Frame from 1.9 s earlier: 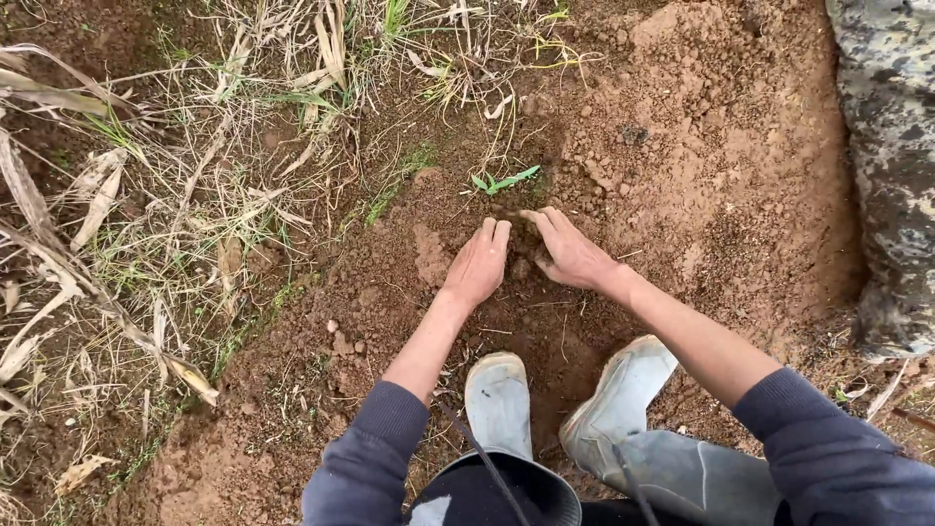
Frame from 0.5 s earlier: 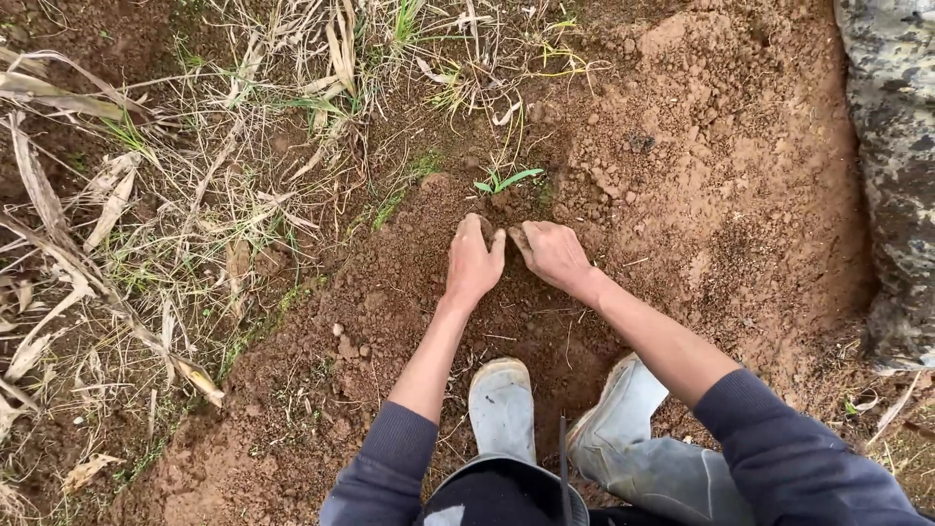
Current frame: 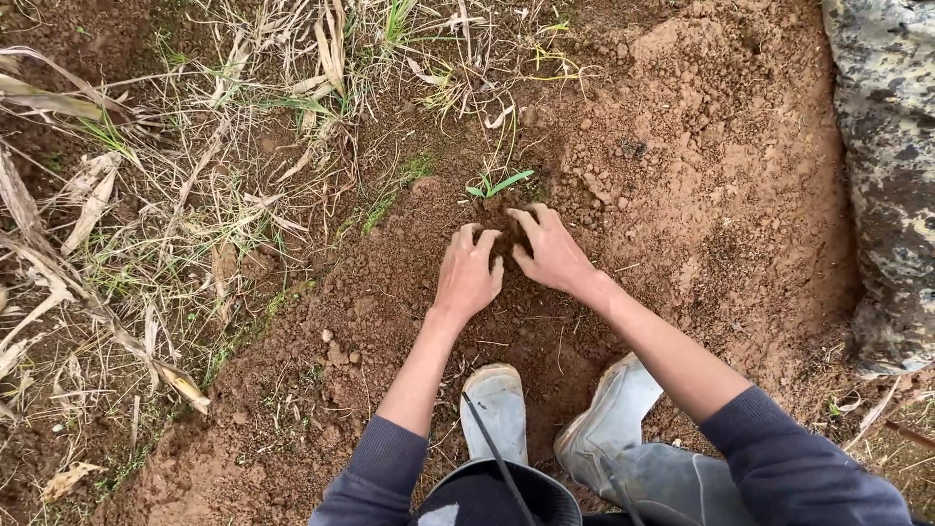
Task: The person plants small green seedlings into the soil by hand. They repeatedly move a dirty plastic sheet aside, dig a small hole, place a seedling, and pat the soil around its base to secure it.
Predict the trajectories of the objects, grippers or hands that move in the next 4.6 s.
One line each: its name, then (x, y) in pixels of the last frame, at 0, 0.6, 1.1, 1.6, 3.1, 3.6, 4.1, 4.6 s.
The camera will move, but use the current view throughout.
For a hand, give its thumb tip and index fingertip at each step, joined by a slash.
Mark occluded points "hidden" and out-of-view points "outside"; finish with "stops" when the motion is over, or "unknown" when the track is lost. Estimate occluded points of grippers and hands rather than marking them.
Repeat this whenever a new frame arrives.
left hand: (497, 261)/(497, 237) (494, 281)/(491, 276) (506, 234)/(499, 243) (483, 262)/(485, 236) (476, 257)/(469, 227) (456, 226)/(455, 179) (473, 216)/(470, 174) (496, 228)/(482, 193)
right hand: (518, 248)/(513, 215) (505, 257)/(500, 234) (523, 234)/(511, 214) (508, 251)/(502, 238) (515, 217)/(511, 193) (521, 204)/(502, 168) (501, 205)/(506, 188) (502, 227)/(497, 198)

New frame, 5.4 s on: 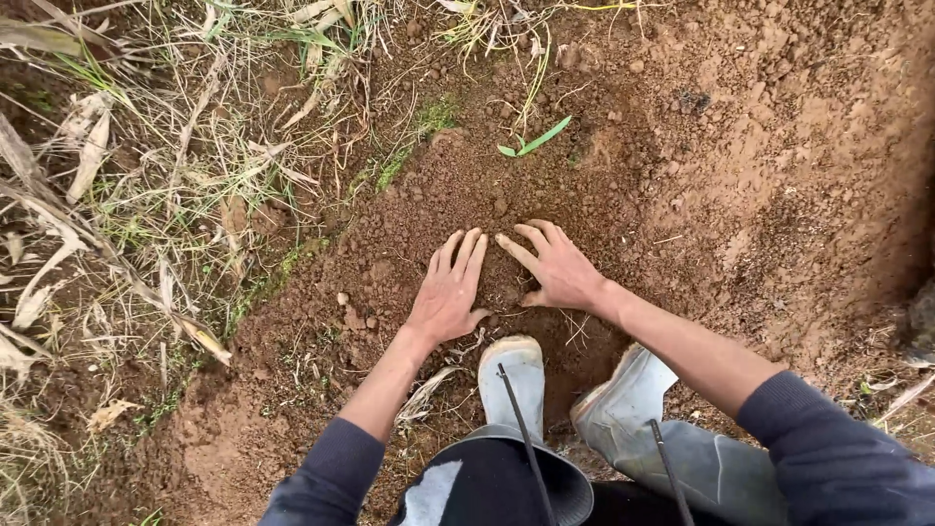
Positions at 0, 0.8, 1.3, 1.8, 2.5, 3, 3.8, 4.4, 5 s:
left hand: (489, 313)/(487, 237) (485, 249)/(499, 239) (516, 224)/(491, 178) (505, 182)/(486, 141) (533, 205)/(512, 148) (519, 231)/(505, 157) (508, 199)/(484, 148) (527, 230)/(507, 164) (521, 199)/(494, 123)
right hand: (526, 303)/(500, 240) (548, 263)/(529, 238) (575, 223)/(556, 183) (541, 181)/(552, 144) (523, 230)/(536, 159) (543, 208)/(542, 157) (552, 191)/(552, 150) (532, 224)/(534, 171) (528, 197)/(552, 133)

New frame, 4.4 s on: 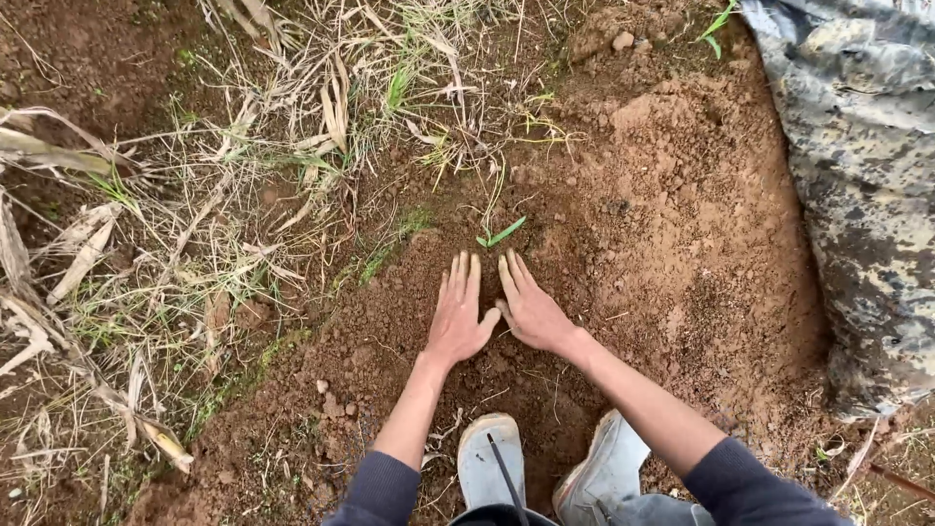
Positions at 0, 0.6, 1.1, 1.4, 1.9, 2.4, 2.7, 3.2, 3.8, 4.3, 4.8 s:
dirty plastic sheet: (865, 190) (865, 190) (865, 190) (865, 190) (865, 190) (865, 190) (865, 190) (865, 190) (865, 190) (865, 190) outside
left hand: (496, 310)/(477, 257) (490, 286)/(464, 225) (492, 287)/(482, 237) (491, 296)/(473, 248) (485, 378)/(488, 300) (478, 309)/(479, 302) (491, 300)/(482, 256) (504, 288)/(481, 249) (542, 289)/(537, 257) (586, 214)/(591, 184) (863, 246)/(908, 228)
right hand: (500, 306)/(499, 262) (496, 285)/(512, 233) (504, 285)/(500, 244) (503, 283)/(503, 245) (503, 357)/(499, 312) (519, 289)/(523, 284) (512, 281)/(514, 240) (516, 280)/(507, 251) outside (903, 393)/(911, 422) outside

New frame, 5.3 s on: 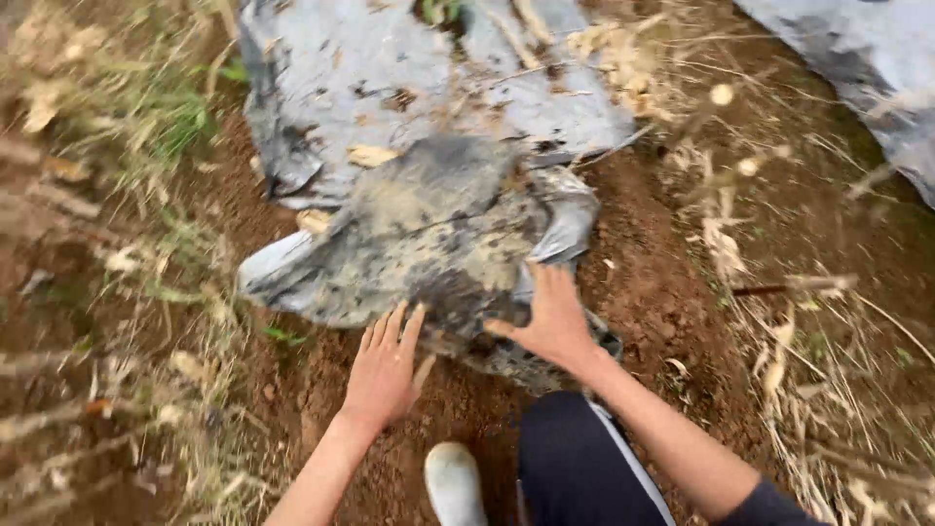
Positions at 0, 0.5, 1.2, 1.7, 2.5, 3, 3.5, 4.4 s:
dirty plastic sheet: (431, 248) (455, 242) (409, 205) (423, 159) (373, 160) (356, 107) (353, 119) (353, 119)
left hand: (430, 357)/(413, 310) (401, 298)/(410, 326) (411, 242)/(354, 214) (418, 167)/(370, 120) (393, 217)/(407, 194) (383, 191)/(377, 168) (433, 195)/(430, 181) (415, 233)/(415, 220)
right hand: (483, 326)/(517, 264) (479, 268)/(514, 216) (389, 168)/(393, 130) (416, 55)/(414, 44) (425, 154)/(405, 133) (443, 267)/(448, 269) (514, 251)/(525, 260) (475, 259)/(476, 247)

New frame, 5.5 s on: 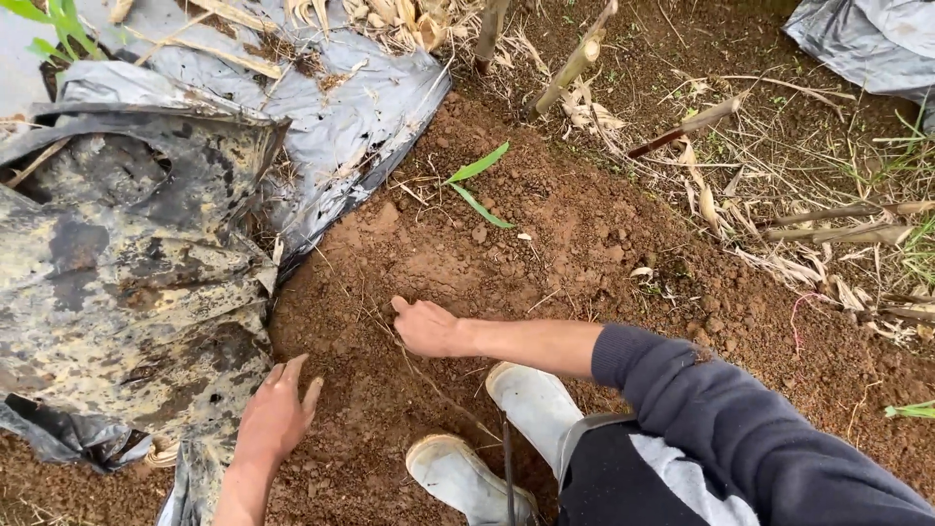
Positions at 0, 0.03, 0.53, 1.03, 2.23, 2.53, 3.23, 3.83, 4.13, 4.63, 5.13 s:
thin dry twig: (427, 380) (407, 358) hidden hidden hidden hidden hidden hidden hidden hidden hidden
left hand: (324, 382)/(304, 355) (320, 384)/(301, 357) (309, 371)/(293, 346) (327, 357)/(330, 327) (464, 267)/(456, 234) (443, 224)/(431, 214) (416, 235)/(384, 199) (416, 237)/(383, 200) (416, 236)/(382, 199) (441, 275)/(421, 202) (427, 247)/(426, 200)
right hand: (419, 325)/(418, 338) (430, 336)/(429, 348) (591, 281)/(579, 288) unknown

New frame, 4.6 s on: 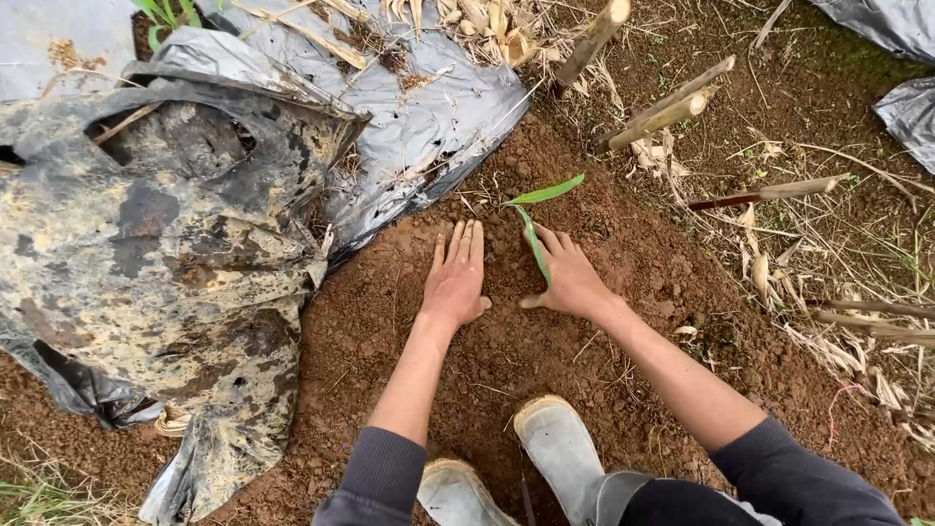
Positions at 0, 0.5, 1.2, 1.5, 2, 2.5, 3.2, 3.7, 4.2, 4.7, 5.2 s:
left hand: (486, 303)/(481, 225) (473, 268)/(481, 221) (525, 244)/(497, 192) (495, 218)/(489, 214) (471, 196)/(447, 196) (468, 194)/(452, 197) (498, 195)/(466, 167) (459, 240)/(453, 213) (452, 298)/(455, 229) (444, 259)/(464, 217) (476, 231)/(484, 205)
right hand: (519, 304)/(528, 231) (524, 272)/(531, 234) (540, 242)/(548, 201) (539, 189)/(529, 136) (529, 195)/(518, 173) (536, 225)/(538, 212) (526, 230)/(536, 221) (525, 206)/(523, 208) (579, 255)/(598, 224) (471, 291)/(471, 242) (522, 230)/(549, 201)

